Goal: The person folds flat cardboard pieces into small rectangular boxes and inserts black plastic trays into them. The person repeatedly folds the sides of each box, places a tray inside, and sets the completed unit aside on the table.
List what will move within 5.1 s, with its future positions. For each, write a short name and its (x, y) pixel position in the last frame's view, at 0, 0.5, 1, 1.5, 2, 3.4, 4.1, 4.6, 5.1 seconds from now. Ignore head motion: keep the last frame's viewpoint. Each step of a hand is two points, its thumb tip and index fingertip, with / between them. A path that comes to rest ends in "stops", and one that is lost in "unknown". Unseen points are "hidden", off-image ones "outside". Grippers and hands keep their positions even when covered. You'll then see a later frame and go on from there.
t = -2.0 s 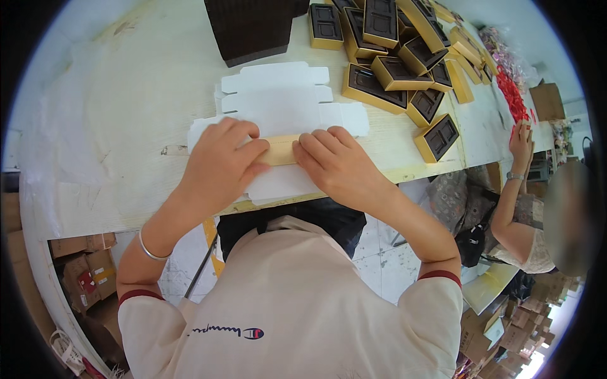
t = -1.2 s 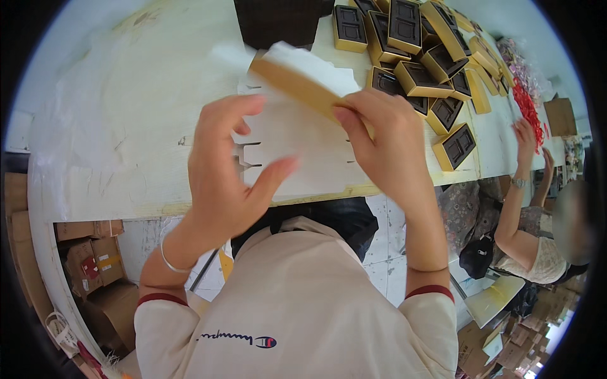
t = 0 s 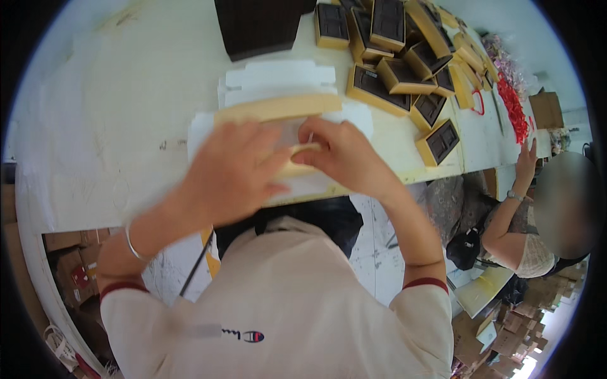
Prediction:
gold and white cardboard box: (283, 131) (280, 124) (276, 132) (275, 130) (272, 119) (278, 116) (279, 118) (279, 111) (288, 123)
left hand: (273, 177)/(287, 142) (265, 160)/(267, 151) (244, 116)/(255, 102) (252, 167)/(268, 150) (274, 168)/(274, 154) (278, 154)/(270, 143) (270, 163)/(272, 150) (271, 167)/(269, 164) (252, 174)/(257, 136)
right hand: (298, 158)/(307, 142) (312, 153)/(305, 146) (301, 165)/(287, 150) (311, 172)/(294, 154) (284, 163)/(287, 156) (295, 162)/(290, 148) (297, 159)/(299, 137) (288, 168)/(294, 164) (305, 158)/(293, 144)

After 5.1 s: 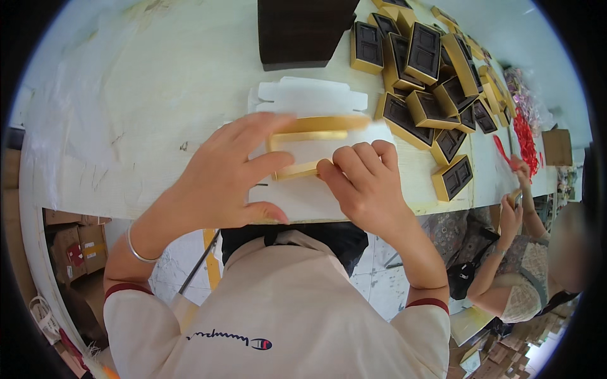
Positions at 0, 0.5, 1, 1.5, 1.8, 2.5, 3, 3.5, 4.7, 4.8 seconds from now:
gold and white cardboard box: (318, 144) (304, 162) (307, 160) (302, 140) (308, 135) (303, 144) (301, 140) (301, 132) (303, 137) (305, 136)
left hand: (275, 189)/(286, 154) (260, 181)/(285, 130) (290, 216)/(308, 197) (291, 192)/(293, 181) (302, 186)/(304, 181) (299, 185)/(304, 159) (303, 190)/(304, 177) (295, 187)/(300, 178) (276, 180)/(275, 142) (273, 169)/(272, 139)
right hand: (329, 181)/(320, 166) (346, 194)/(347, 144) (341, 229)/(334, 186) (316, 185)/(328, 183) (317, 193)/(324, 178) (319, 178)/(329, 161) (324, 196)/(324, 174) (320, 188)/(313, 175) (345, 160)/(344, 157) (350, 157)/(345, 154)

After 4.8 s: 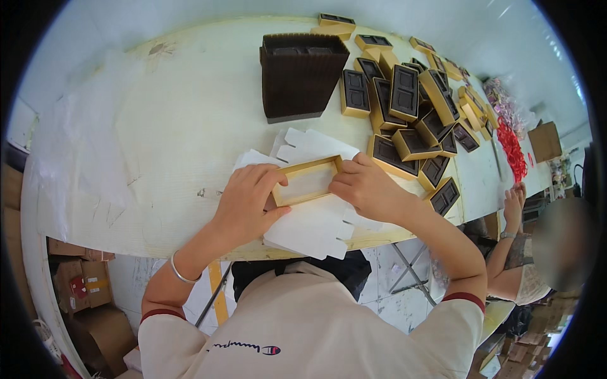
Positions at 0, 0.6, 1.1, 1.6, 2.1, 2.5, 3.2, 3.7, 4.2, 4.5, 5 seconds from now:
gold and white cardboard box: (308, 181) (310, 188) (300, 195) (304, 199) (326, 204) (319, 202) (312, 211) (315, 207) (415, 81) (425, 51) hidden
black plastic tray: (303, 45) (303, 42) (354, 200) (352, 206) (328, 198) (320, 199) (312, 208) (316, 206) (420, 73) (428, 47) hidden
gold and white cardboard box: hidden hidden hidden hidden hidden hidden hidden hidden (335, 186) (335, 186) (309, 193)
left hand: (283, 211)/(282, 185) (279, 213)/(280, 168) (285, 217)/(293, 169) (288, 216)/(305, 169) (291, 221)/(307, 171) (293, 222)/(316, 170) (290, 228)/(318, 182) (300, 230)/(320, 184) outside/(283, 377) unknown
right hand: (347, 196)/(343, 194) (336, 57)/(337, 51) (379, 191)/(369, 182) (360, 197)/(379, 211) (367, 216)/(354, 190) (360, 216)/(346, 198) (355, 229)/(342, 216) (333, 256)/(335, 220) (424, 108)/(435, 82) (420, 47)/(433, 36) (333, 260)/(340, 221)

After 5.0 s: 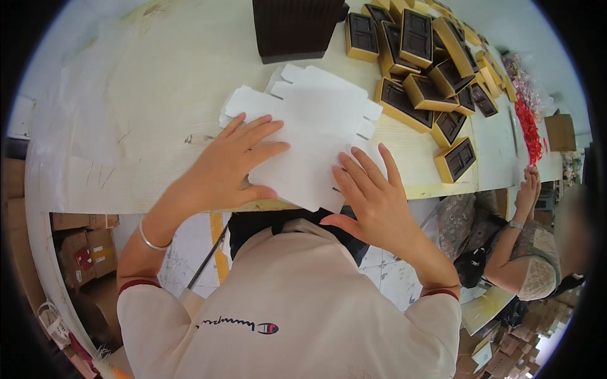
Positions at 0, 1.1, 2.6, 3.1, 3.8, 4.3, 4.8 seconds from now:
left hand: (275, 193)/(284, 144) (290, 151)/(298, 138) (270, 117)/(282, 61) (310, 149)/(325, 115) (285, 156)/(291, 149) (278, 122)/(298, 104) (284, 185)/(298, 163)
right hand: (331, 215)/(340, 171) (343, 153)/(336, 140) (351, 210)/(355, 164) (338, 152)/(342, 147) (336, 147)/(330, 143) (319, 171)/(303, 157) (334, 183)/(332, 163)

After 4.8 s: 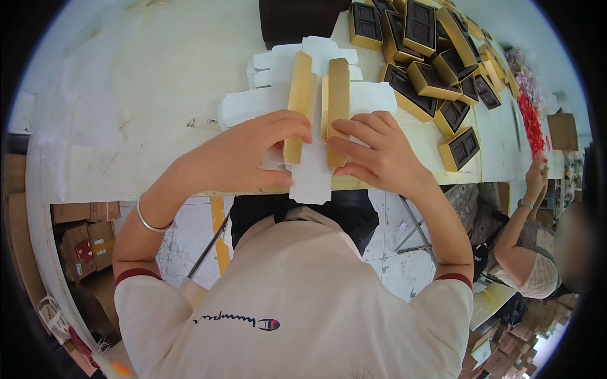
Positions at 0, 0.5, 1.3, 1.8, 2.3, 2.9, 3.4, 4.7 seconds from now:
gold and white cardboard box: (316, 114) (315, 104) (308, 98) (310, 112) (307, 109) (325, 100) (319, 134) (308, 111)
left hand: (288, 168)/(302, 144) (308, 161)/(309, 137) (312, 147)/(310, 140) (310, 152)/(313, 142) (305, 162)/(305, 152) (280, 135)/(293, 105) (284, 165)/(300, 140) (308, 149)/(312, 123)
right hand: (338, 167)/(337, 145) (320, 159)/(328, 147) (338, 149)/(333, 136) (324, 156)/(332, 135) (329, 164)/(321, 150) (367, 135)/(361, 120) (351, 180)/(335, 159) (324, 154)/(325, 134)

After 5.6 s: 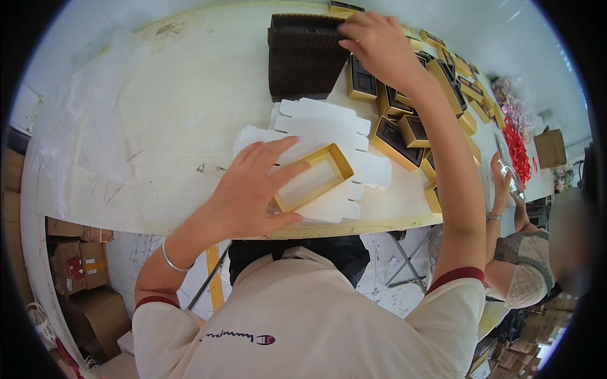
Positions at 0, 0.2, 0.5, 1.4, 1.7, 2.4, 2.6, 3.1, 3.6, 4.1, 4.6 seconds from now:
gold and white cardboard box: (311, 178) (315, 180) (319, 182) (326, 192) (316, 194) (309, 192) (313, 184) (442, 37) hidden hidden hidden
black plastic tray: (308, 24) (310, 18) (399, 37) (326, 186) (317, 189) (310, 187) (313, 182) (445, 29) hidden hidden hidden
left hand: (296, 213)/(298, 173) (288, 210)/(288, 165) (288, 207)/(292, 161) (290, 202)/(310, 159) (282, 206)/(310, 157) (288, 200)/(314, 156) (291, 202)/(308, 162) (292, 201)/(288, 152) (279, 230)/(287, 167) (300, 203)/(297, 186) (305, 190)/(303, 178)
right hand: (347, 42)/(346, 30) (340, 36)/(350, 33) (398, 18)/(392, 23) (363, 221)/(359, 188) (357, 212)/(345, 190) (326, 246)/(340, 188) (333, 230)/(329, 191) (463, 58)/(464, 44) (337, 225)/(336, 189) (350, 198)/(347, 186) (346, 194)/(341, 184)

